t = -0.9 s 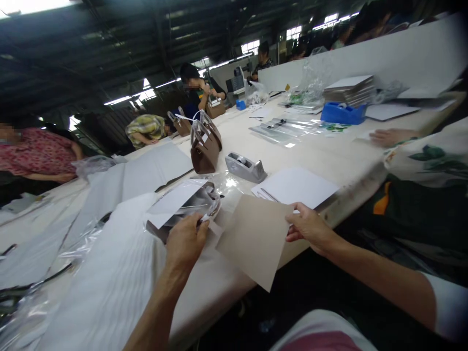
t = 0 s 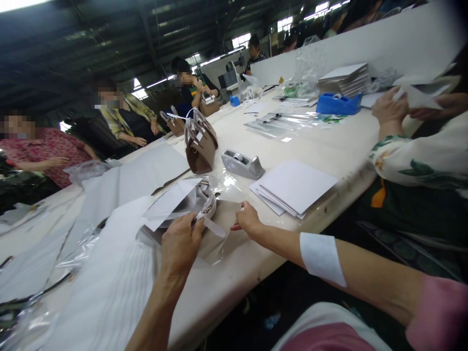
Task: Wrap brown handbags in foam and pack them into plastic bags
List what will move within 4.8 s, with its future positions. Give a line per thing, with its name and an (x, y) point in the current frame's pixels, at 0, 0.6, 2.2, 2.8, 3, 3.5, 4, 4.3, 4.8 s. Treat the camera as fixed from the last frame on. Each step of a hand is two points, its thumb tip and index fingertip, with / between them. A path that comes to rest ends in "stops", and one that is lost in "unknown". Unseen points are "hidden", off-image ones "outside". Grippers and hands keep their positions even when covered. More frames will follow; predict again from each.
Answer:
foam-wrapped brown handbag in clear plastic bag: (179, 212) (179, 215) (174, 222) (154, 220) (165, 228) (197, 241) (202, 244) (211, 241) (206, 230)
left hand: (202, 219)/(200, 217) (205, 225)/(204, 222) (146, 197)/(146, 206) (19, 169)/(39, 182) (22, 170)/(36, 185) (83, 176)/(91, 190) (80, 219)/(106, 217) (165, 315)/(142, 288) (163, 294)/(152, 272)
right hand: (236, 212)/(236, 208) (215, 234)/(216, 235) (198, 204)/(198, 212) (148, 110)/(147, 112) (157, 73)/(151, 83) (198, 139)/(205, 143) (177, 197)/(156, 198) (195, 211)/(186, 200) (189, 204)/(193, 199)

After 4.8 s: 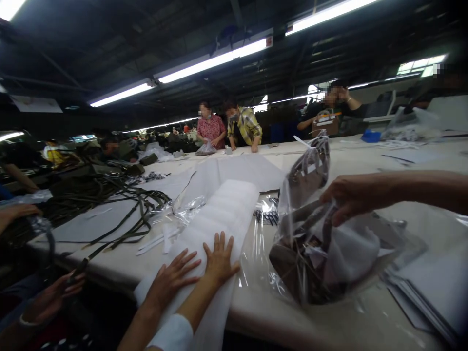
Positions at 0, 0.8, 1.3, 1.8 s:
foam-wrapped brown handbag in clear plastic bag: (333, 255) (333, 240) (340, 241) (340, 237)
left hand: (239, 262)/(238, 240) (297, 272)/(293, 248) (328, 261)/(302, 224) (306, 226)/(310, 229)
right hand: (331, 222)/(328, 218) (307, 204)/(324, 206) (313, 203)/(328, 206) (329, 176)/(314, 196)

